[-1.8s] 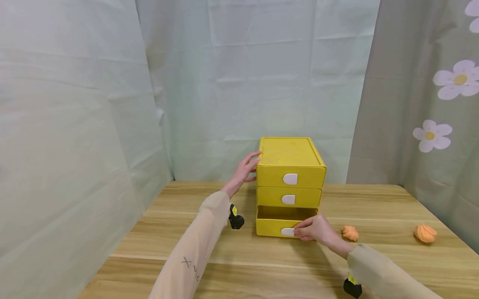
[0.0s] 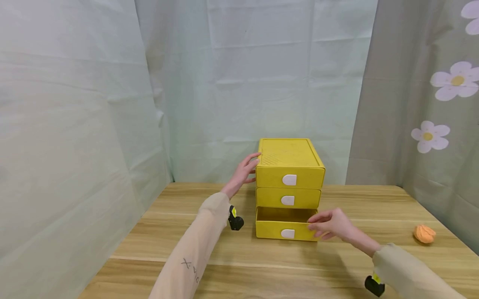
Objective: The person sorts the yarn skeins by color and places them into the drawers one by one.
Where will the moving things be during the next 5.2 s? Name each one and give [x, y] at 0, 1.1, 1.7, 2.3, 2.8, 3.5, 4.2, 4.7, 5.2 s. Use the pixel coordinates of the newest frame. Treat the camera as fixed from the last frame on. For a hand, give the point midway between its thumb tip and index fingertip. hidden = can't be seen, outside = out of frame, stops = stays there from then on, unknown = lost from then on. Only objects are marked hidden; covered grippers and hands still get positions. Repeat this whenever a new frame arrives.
small orange yarn skein: hidden [349, 234] [349, 234] [349, 234] [347, 233] [344, 220] [328, 210] [309, 208] [300, 208]
right hand: [302, 226] [345, 213] [348, 224] [342, 231] [339, 232] [336, 220] [320, 209] [301, 207] [291, 208]

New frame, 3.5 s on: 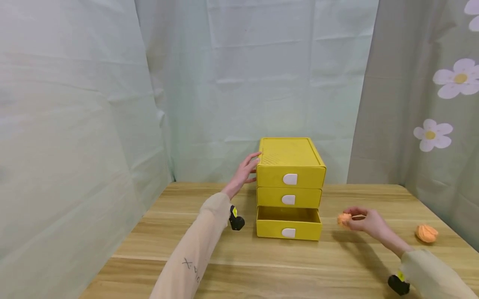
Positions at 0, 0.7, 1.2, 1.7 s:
small orange yarn skein: [345, 219] [328, 209] [310, 207] [301, 207]
right hand: [337, 219] [321, 209] [302, 206] [292, 207]

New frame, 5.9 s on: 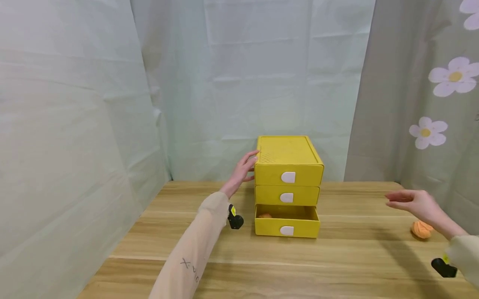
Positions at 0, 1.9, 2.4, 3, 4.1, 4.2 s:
larger orange yarn skein: [422, 229] [419, 228] [415, 228] [403, 220] [355, 214] hidden
right hand: [381, 200] [407, 226] [405, 227] [392, 220] [347, 214] unknown

